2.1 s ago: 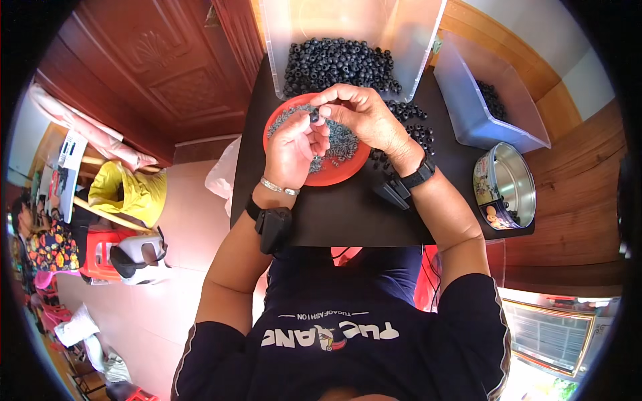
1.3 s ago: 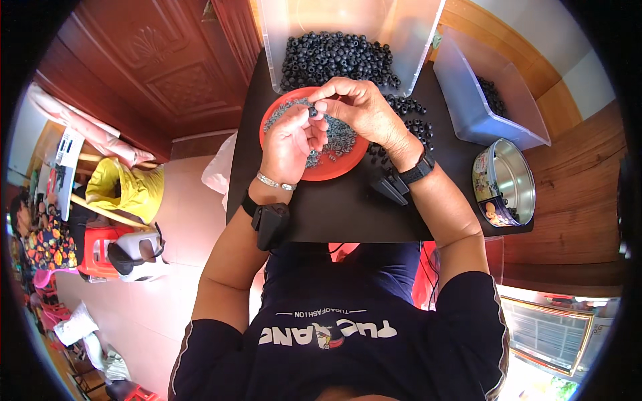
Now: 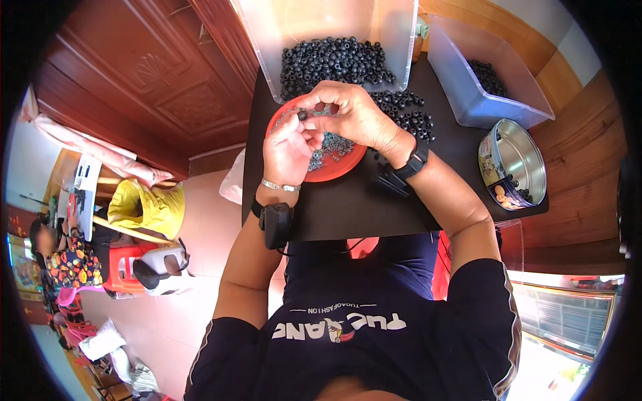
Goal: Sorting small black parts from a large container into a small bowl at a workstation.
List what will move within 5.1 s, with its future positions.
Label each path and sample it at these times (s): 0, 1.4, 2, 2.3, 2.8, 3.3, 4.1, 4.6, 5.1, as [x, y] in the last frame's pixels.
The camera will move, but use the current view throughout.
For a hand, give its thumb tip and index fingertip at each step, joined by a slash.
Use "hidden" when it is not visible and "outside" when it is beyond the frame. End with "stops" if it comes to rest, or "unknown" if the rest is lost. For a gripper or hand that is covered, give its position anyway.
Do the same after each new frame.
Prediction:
right hand: [310, 123]/[304, 108] [308, 126]/[303, 108] [310, 128]/[307, 107] [309, 126]/[305, 107] [308, 126]/[303, 112] [310, 124]/[306, 109] [311, 108]/[307, 111] [309, 126]/[306, 108] [308, 126]/[309, 111]

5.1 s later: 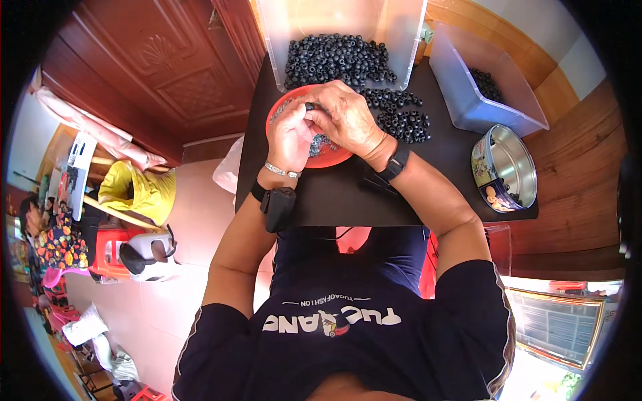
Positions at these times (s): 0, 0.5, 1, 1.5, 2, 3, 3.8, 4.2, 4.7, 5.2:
small black plastic part: hidden hidden hidden hidden hidden hidden [327, 98] [320, 105] stops
right hand: [311, 115]/[313, 101] [310, 116]/[308, 102] [311, 113]/[310, 90] [314, 120]/[314, 107] [313, 123]/[317, 114] [368, 90]/[367, 85] [333, 103]/[321, 86] [325, 112]/[312, 95] [319, 112]/[315, 100] [324, 109]/[317, 97]

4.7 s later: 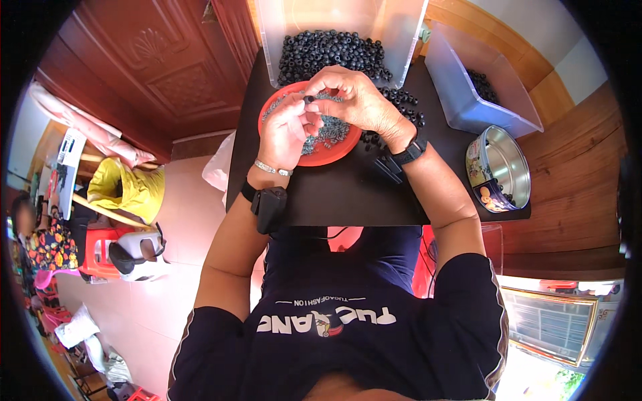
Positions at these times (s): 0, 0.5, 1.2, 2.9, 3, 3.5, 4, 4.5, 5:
small black plastic part: [309, 99] [310, 99] [295, 95] [307, 102] [306, 101] [308, 98] [312, 103] [304, 100] [299, 95]
right hand: [313, 108]/[309, 96] [319, 105]/[312, 93] [328, 142]/[328, 136] [320, 105]/[321, 99] [320, 105]/[321, 99] [327, 96]/[322, 87] [325, 102]/[320, 92] [315, 104]/[308, 95] [366, 96]/[365, 90]

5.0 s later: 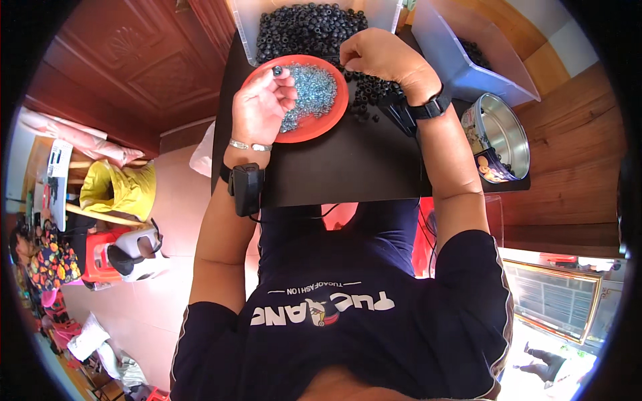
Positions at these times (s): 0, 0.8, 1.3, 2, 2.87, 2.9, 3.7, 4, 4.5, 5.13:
small black plastic part: [277, 70] [282, 72] [288, 75] [300, 83] [312, 87] [311, 87] [312, 88] [315, 89] [316, 90] [311, 88]
small black plastic insert: hidden hidden [354, 78] [319, 95] [319, 80] [319, 81] hidden hidden hidden hidden
left hand: [267, 70]/[282, 74] [272, 71]/[286, 76] [276, 74]/[291, 80] [288, 82]/[300, 85] [297, 86]/[313, 88] [297, 86]/[313, 88] stops
right hand: [350, 66]/[348, 60] [352, 104]/[356, 95] [358, 84]/[361, 78] [321, 102]/[316, 93] [326, 86]/[320, 76] [325, 87]/[319, 77] [318, 98]/[316, 77] [320, 98]/[318, 79] [318, 101]/[318, 79] [313, 99]/[315, 79]

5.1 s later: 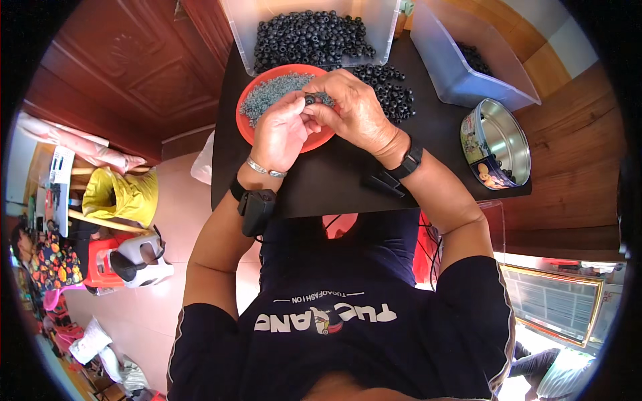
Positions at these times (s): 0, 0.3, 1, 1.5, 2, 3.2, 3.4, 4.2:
right hand: [311, 110]/[312, 90] [315, 110]/[314, 89] [315, 112]/[315, 90] [319, 99]/[314, 92] [315, 104]/[315, 90] [314, 116]/[311, 91] [313, 112]/[313, 89] [311, 109]/[311, 92]

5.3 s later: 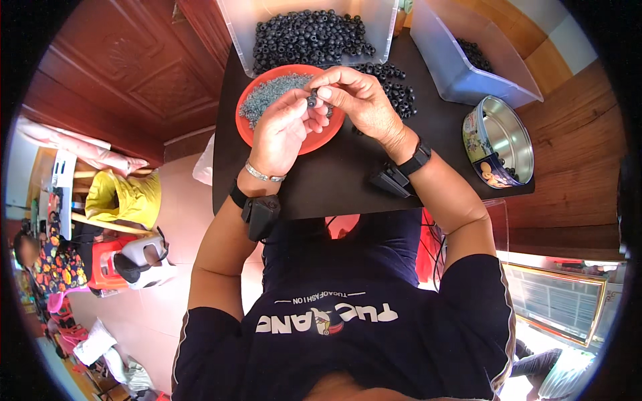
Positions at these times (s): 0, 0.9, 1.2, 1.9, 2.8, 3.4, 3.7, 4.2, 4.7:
right hand: [322, 92]/[311, 88] [313, 114]/[312, 89] [318, 102]/[314, 90] [313, 116]/[312, 89] [317, 113]/[313, 91] [315, 111]/[310, 92] [311, 113]/[303, 99] [313, 111]/[311, 91] [310, 114]/[308, 91]

